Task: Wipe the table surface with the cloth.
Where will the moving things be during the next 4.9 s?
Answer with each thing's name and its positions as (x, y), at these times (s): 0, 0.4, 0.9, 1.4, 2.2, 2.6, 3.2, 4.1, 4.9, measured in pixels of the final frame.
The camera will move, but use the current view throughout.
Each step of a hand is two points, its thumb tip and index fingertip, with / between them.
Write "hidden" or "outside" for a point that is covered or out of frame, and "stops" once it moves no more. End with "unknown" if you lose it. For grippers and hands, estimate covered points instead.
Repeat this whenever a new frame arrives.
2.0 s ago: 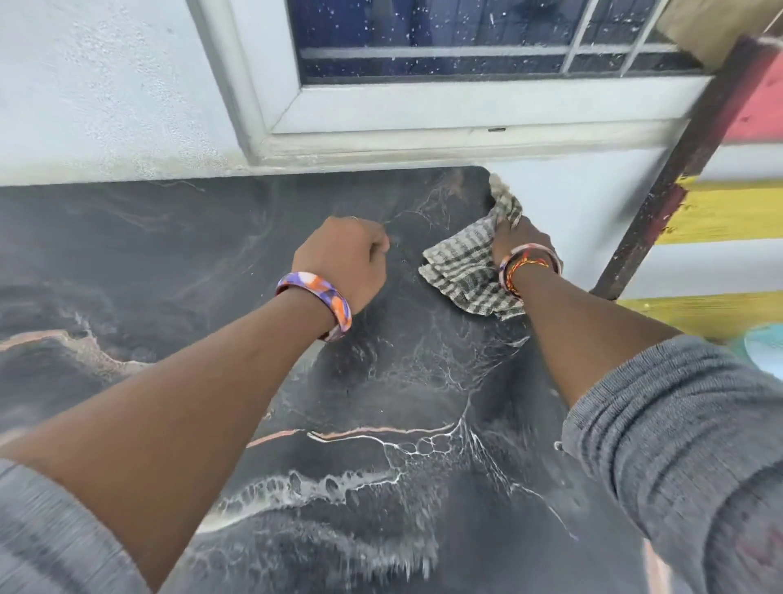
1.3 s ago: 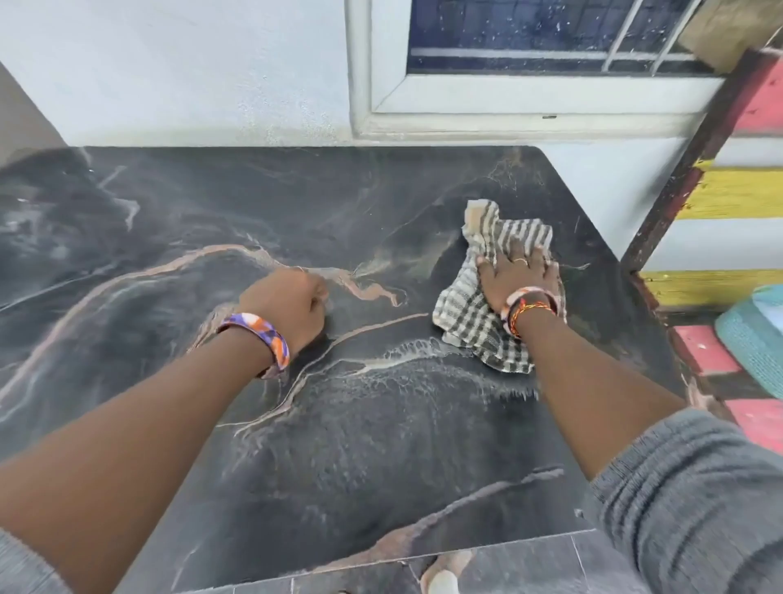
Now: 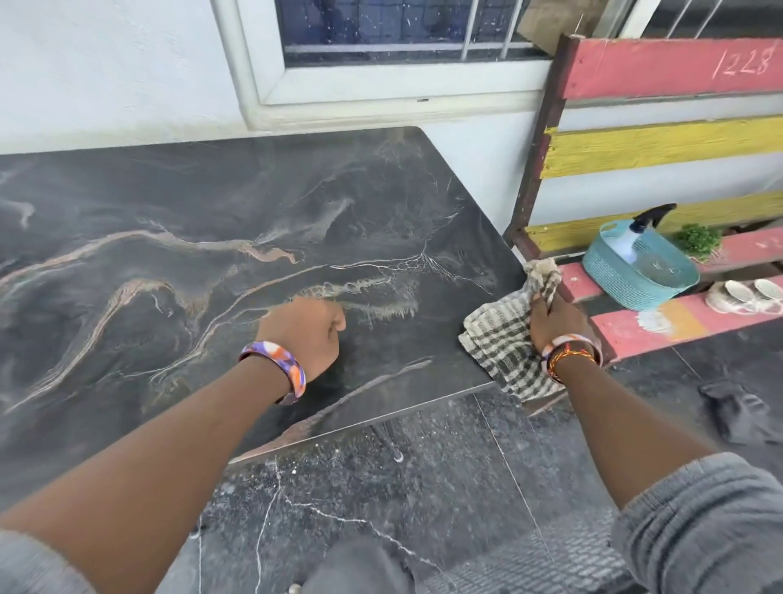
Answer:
checkered cloth: (514, 336) (458, 342) (140, 432) (256, 399) (76, 429) (266, 355) (311, 252) (253, 181) (33, 188)
left hand: (320, 323)/(340, 319) (279, 349)/(308, 319) (28, 426)/(73, 404) (28, 405)/(70, 384) outside (31, 330)/(58, 329) (143, 218)/(151, 215) (90, 162)/(123, 165) outside
right hand: (541, 297)/(551, 302) (451, 351)/(466, 329) (86, 462)/(140, 392) (259, 387)/(283, 342) outside (237, 316)/(265, 284) (287, 216)/(315, 198) (209, 156)/(223, 141) outside

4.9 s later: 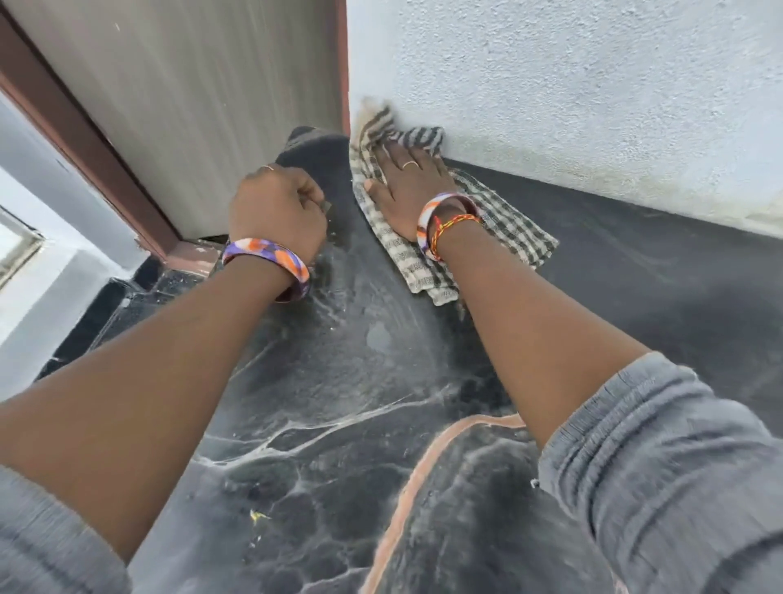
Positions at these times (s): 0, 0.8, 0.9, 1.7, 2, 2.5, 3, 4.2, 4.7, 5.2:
checkered cloth: (434, 214) (332, 244) (324, 277) (622, 399) (495, 377) (241, 411) (315, 545) outside outside outside
left hand: (293, 199)/(321, 196) (187, 238)/(194, 230) (184, 252)/(188, 242) (249, 309)/(238, 267) (172, 324)/(177, 318) (66, 396)/(60, 373) (153, 552)/(149, 460) outside outside outside
right hand: (374, 179)/(379, 142) (222, 235)/(216, 216) (218, 270)/(203, 236) (580, 359)/(619, 327) (429, 338)/(460, 290) (105, 413)/(108, 360) (221, 537)/(205, 462) outside outside/(249, 519) outside

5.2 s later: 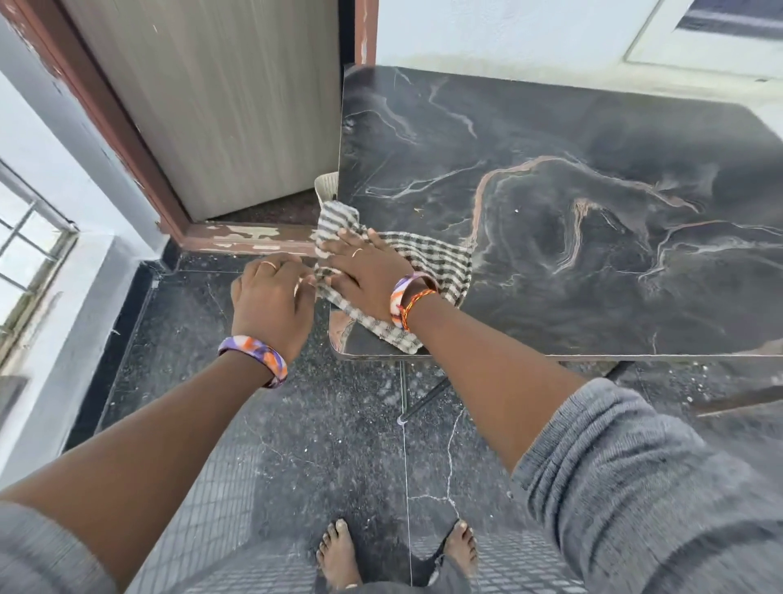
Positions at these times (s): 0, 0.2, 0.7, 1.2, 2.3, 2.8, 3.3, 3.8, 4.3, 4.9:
checkered cloth: (391, 276) (401, 310) (470, 342) (661, 358) (721, 244) (682, 139) (581, 179) (464, 211) (484, 293) (634, 366)
left hand: (308, 281)/(303, 274) (323, 274)/(318, 278) (405, 277)/(394, 285) (554, 299)/(520, 305) (732, 158)/(724, 170) (636, 89)/(624, 106) (464, 125)/(453, 139) (420, 163)/(414, 166) (453, 331)/(431, 315) unknown
right hand: (332, 273)/(318, 253) (329, 314)/(313, 296) (493, 384)/(428, 360) (712, 391)/(631, 355) (744, 203)/(721, 171) (680, 127)/(678, 124) (558, 180)/(556, 153) (439, 215)/(422, 187) (466, 303)/(436, 285) unknown

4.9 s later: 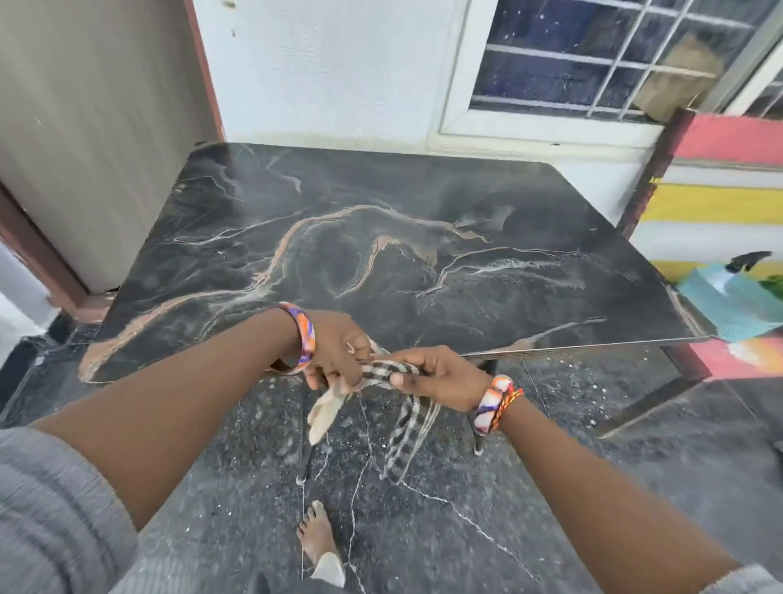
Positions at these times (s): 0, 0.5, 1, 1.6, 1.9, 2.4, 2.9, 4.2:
checkered cloth: (364, 365) (483, 418) (540, 376) (537, 304) (501, 135) (436, 246) (437, 304) (438, 273)

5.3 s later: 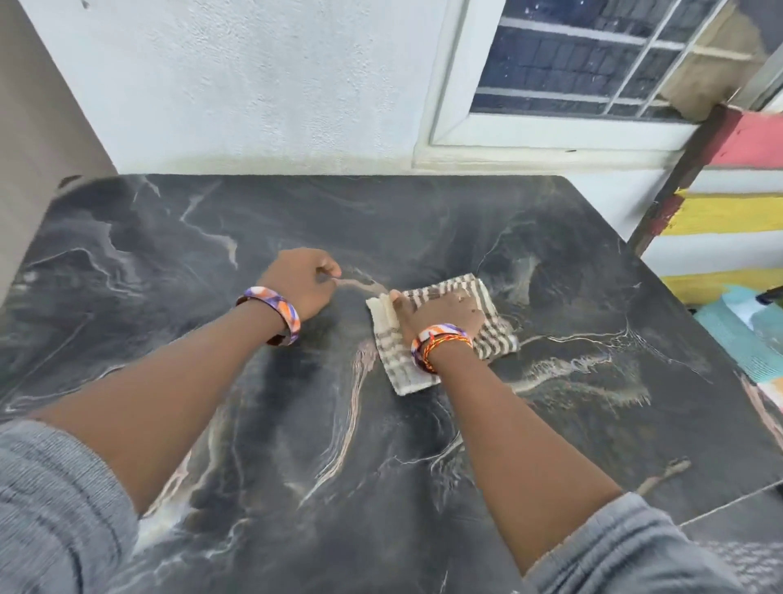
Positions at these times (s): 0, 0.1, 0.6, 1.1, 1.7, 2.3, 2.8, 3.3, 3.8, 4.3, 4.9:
checkered cloth: (440, 331) (416, 310) (280, 289) (399, 218) (555, 198) (468, 208) (562, 209) (613, 248) (453, 230) (456, 231) (563, 211)
left hand: (329, 276)/(337, 275) (295, 277)/(301, 275) (181, 293)/(182, 279) (370, 215)/(363, 206) (499, 195)/(493, 182) (446, 197)/(431, 191) (503, 203)/(500, 189) (489, 209)/(489, 194) (388, 210)/(371, 233) (437, 198)/(431, 212) (507, 206)/(507, 214)
right hand: (397, 291)/(442, 305) (373, 287)/(424, 273) (237, 294)/(229, 258) (372, 215)/(365, 190) (542, 179)/(550, 170) (452, 202)/(438, 185) (566, 180)/(572, 186) (603, 224)/(615, 224) (434, 219)/(433, 196) (441, 225)/(433, 201) (569, 193)/(578, 189)

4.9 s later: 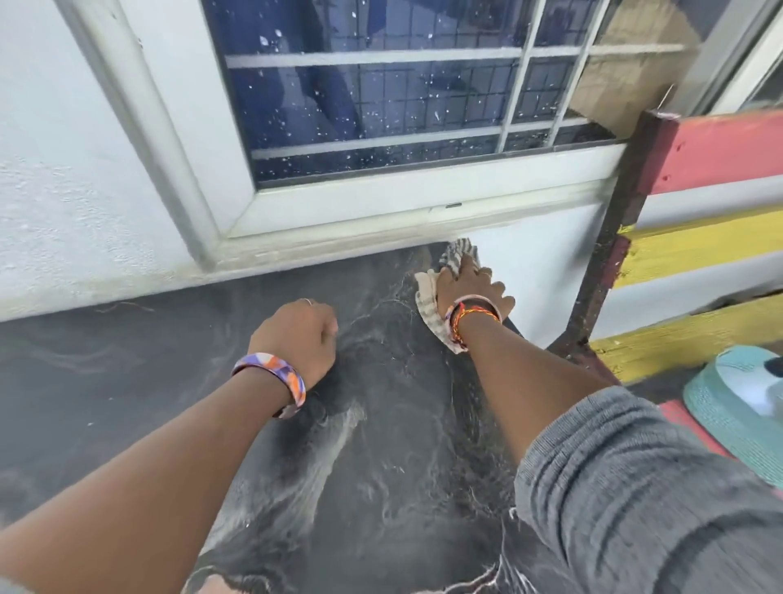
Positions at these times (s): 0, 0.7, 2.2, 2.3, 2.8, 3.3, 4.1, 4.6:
checkered cloth: (450, 294) (158, 373) (519, 450) (470, 454) outside (546, 571) outside outside
left hand: (319, 325)/(330, 331) (52, 396)/(44, 435) (256, 408)/(267, 411) (183, 439)/(200, 442) outside (210, 566)/(221, 558) outside outside
right hand: (449, 271)/(470, 258) (115, 383)/(109, 345) (473, 427)/(516, 387) (425, 438)/(460, 392) outside (512, 563)/(513, 485) outside unknown

